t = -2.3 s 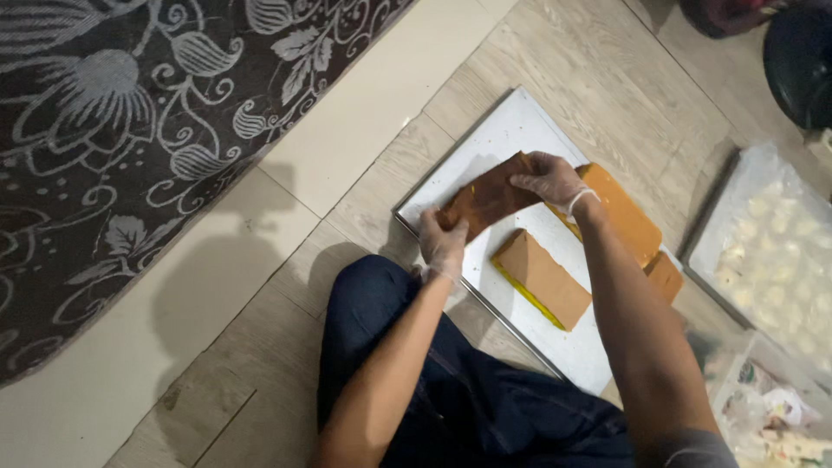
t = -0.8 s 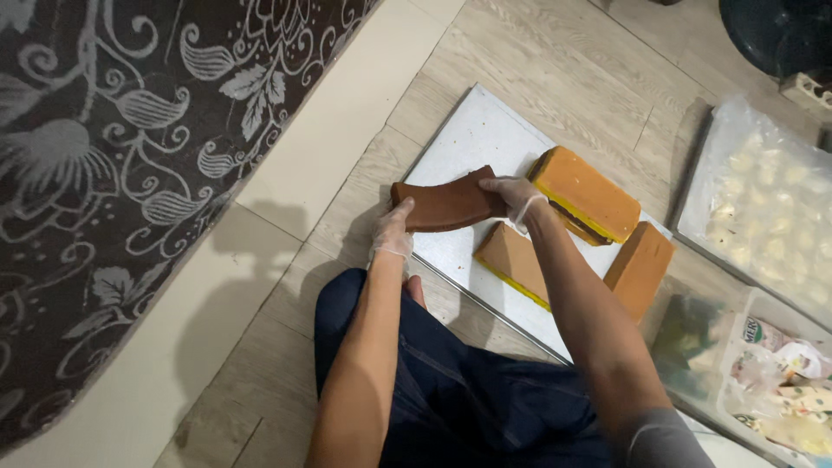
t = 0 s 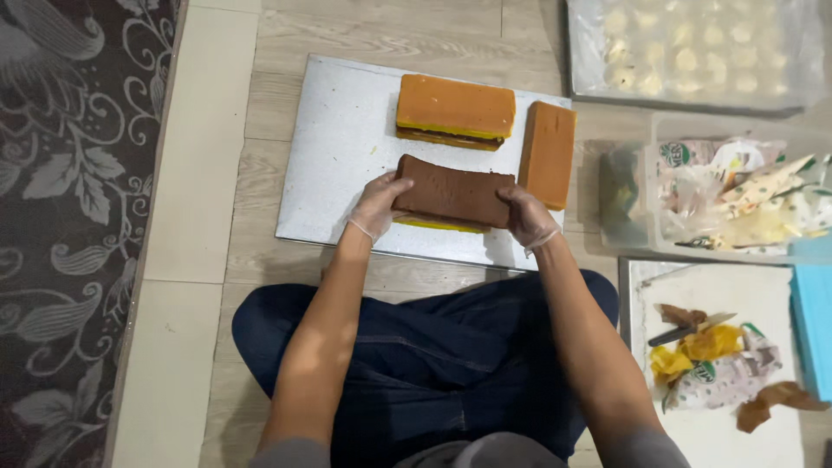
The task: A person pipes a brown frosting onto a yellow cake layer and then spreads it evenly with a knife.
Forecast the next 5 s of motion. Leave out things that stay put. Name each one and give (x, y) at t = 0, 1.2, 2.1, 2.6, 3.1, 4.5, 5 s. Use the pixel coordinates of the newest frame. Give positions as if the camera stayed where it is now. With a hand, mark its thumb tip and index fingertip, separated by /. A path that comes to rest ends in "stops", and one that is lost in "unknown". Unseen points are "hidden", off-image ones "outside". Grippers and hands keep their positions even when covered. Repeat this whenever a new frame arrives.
left hand: (427, 178)/(420, 172) (417, 169)/(406, 168) (416, 186)/(408, 181) (404, 192)/(391, 170) (435, 237)/(444, 168) (476, 183)/(458, 162) (465, 235)/(463, 214)
right hand: (498, 186)/(495, 176) (481, 191)/(484, 178) (490, 197)/(506, 182) (493, 203)/(506, 185) (473, 236)/(478, 177) (493, 289)/(506, 262) (761, 373)/(779, 390)

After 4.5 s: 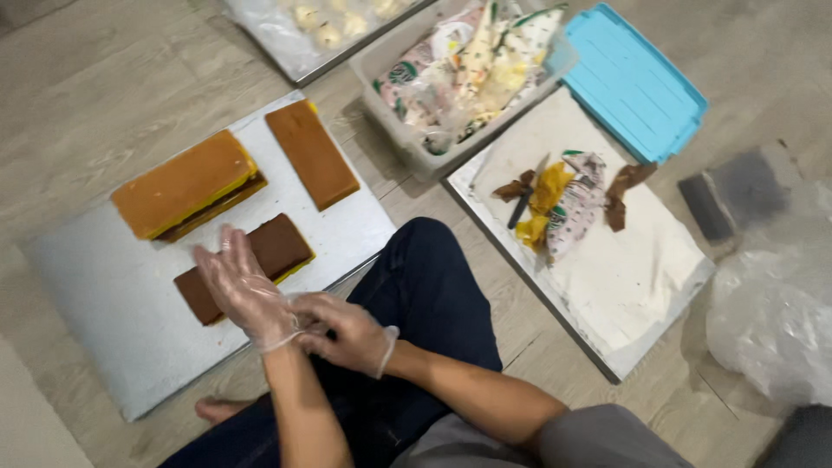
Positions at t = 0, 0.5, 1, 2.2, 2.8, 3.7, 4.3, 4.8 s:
patterned frosting piping bag: (576, 205) (574, 207) (574, 208) (647, 241) (390, 272) (365, 318) (394, 336) (296, 357)
left hand: (209, 272)/(189, 260) (231, 326)/(227, 302) (274, 341)/(278, 326) (313, 306)/(318, 291) (400, 363)/(338, 310) (375, 375)/(361, 346) (401, 354)/(398, 353) (316, 377)/(305, 364)
right hand: (296, 345)/(288, 315) (582, 201)/(605, 201) (595, 233)/(600, 220) (655, 256)/(670, 231) (398, 299)/(377, 271) (374, 313)/(350, 278) (341, 307)/(339, 295) (283, 213)/(251, 204)

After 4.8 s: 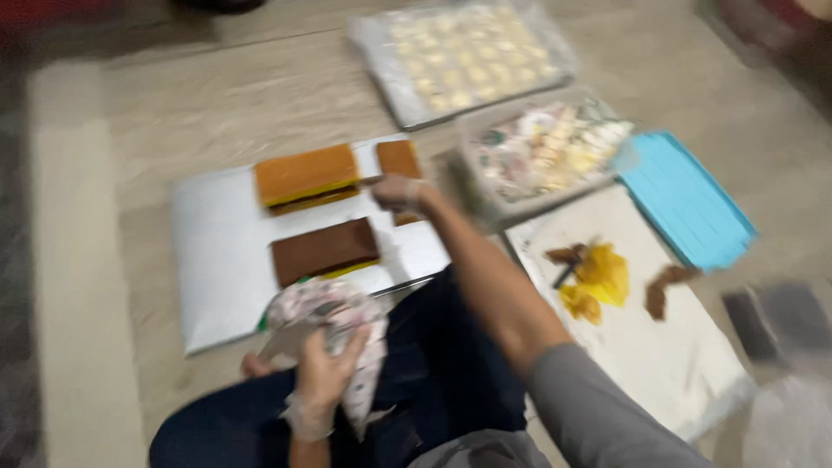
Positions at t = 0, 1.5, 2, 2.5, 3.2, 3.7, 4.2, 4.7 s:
patterned frosting piping bag: (345, 331) (369, 308) (413, 306) (405, 298) (381, 313) (377, 312) (361, 336) (368, 332)
left hand: (367, 340)/(357, 331) (381, 319)/(380, 320) (413, 357)/(409, 340) (414, 354)/(406, 323) (399, 360)/(401, 324) (401, 367)/(399, 331) (396, 390)/(383, 336) (409, 392)/(397, 344)
right hand: (375, 206)/(349, 197) (445, 297)/(416, 300) (420, 310)/(410, 285) (406, 322)/(416, 285) (381, 343)/(390, 309) (380, 349)/(369, 295) (367, 367)/(362, 328) (370, 364)/(366, 323)

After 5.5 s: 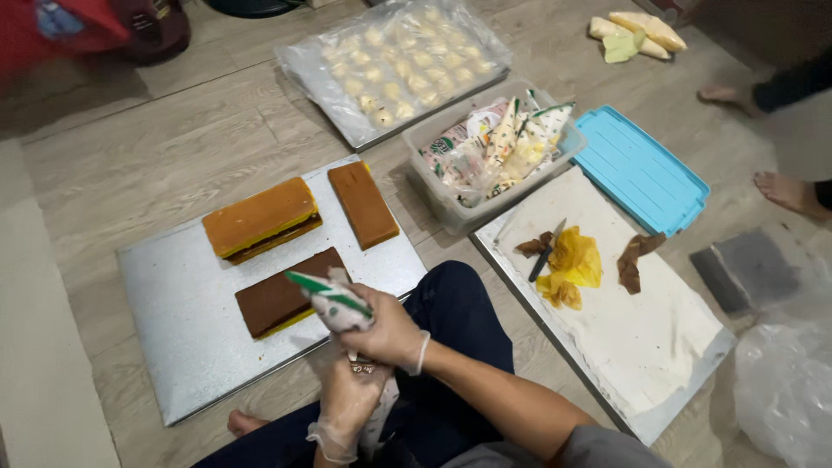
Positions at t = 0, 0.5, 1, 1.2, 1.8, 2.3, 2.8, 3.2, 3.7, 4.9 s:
patterned frosting piping bag: (360, 351) (342, 367) (341, 358) (335, 357) (332, 350) (333, 350) (335, 351) (344, 347) (359, 341) (392, 323)
left hand: (391, 369)/(376, 359) (367, 396)/(385, 375) (354, 351)/(368, 341) (331, 342)/(348, 331) (316, 334)/(335, 323) (317, 330)/(334, 319) (324, 328)/(338, 317) (333, 324)/(348, 316) (349, 317)/(363, 310) (389, 297)/(402, 301)
right hand: (339, 346)/(337, 308) (294, 327)/(308, 316) (279, 309)/(312, 298) (273, 313)/(298, 300) (266, 309)/(290, 299) (268, 309)/(289, 302) (278, 303)/(286, 300) (286, 300)/(294, 293) (306, 287)/(316, 282) (342, 266)/(353, 264)

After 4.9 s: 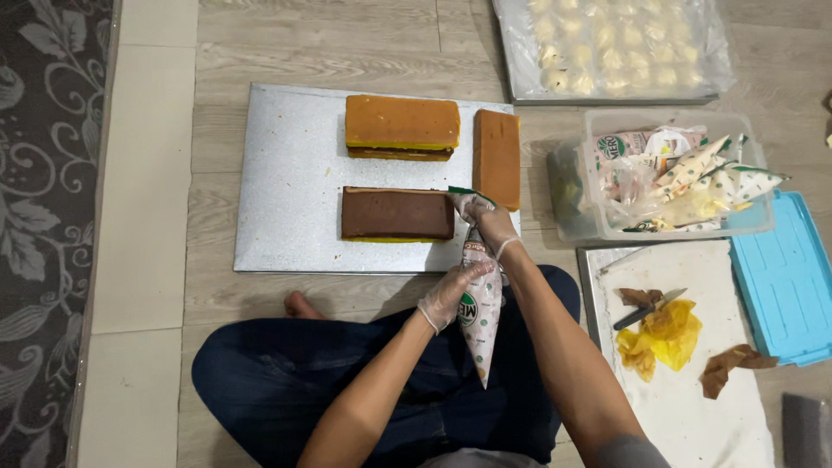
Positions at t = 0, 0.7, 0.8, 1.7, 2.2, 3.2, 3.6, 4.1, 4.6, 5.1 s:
patterned frosting piping bag: (480, 289) (481, 301) (482, 307) (462, 325) (433, 318) (406, 285) (412, 283) (453, 286) (470, 296) (464, 317)
left hand: (499, 266)/(504, 275) (507, 282)/(507, 290) (507, 287)/(508, 297) (483, 304)/(487, 308) (445, 294)/(451, 290) (405, 254)/(414, 251) (419, 254)/(429, 257) (471, 258)/(480, 267) (493, 274)/(496, 283) (490, 296)/(493, 306)
right hand: (458, 207)/(464, 209) (465, 221)/(470, 224) (468, 227)/(471, 232) (442, 242)/(440, 247) (401, 239)/(407, 240) (371, 208)/(377, 209) (385, 205)/(392, 206) (436, 207)/(443, 209) (459, 214)/(458, 217) (460, 236)/(457, 241)

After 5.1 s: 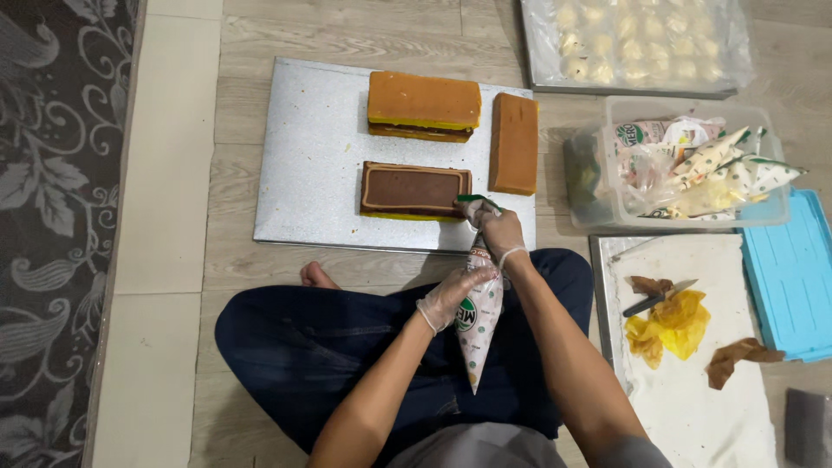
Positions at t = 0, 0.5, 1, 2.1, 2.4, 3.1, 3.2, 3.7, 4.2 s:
patterned frosting piping bag: (478, 298) (427, 293) (430, 267) (481, 275) (478, 274) (451, 283) (454, 287) (475, 277) (453, 277)
left hand: (506, 277)/(507, 288) (437, 262)/(445, 263) (440, 241)/(450, 246) (510, 263)/(507, 274) (506, 262)/(503, 274) (471, 260)/(472, 265) (474, 265)/(476, 269) (496, 256)/(499, 265) (476, 255)/(477, 264)
right hand: (477, 218)/(473, 224) (407, 212)/(410, 214) (410, 193)/(416, 197) (460, 199)/(474, 197) (463, 203)/(468, 191) (408, 203)/(421, 205) (415, 204)/(431, 211) (451, 186)/(465, 199) (425, 184)/(438, 198)

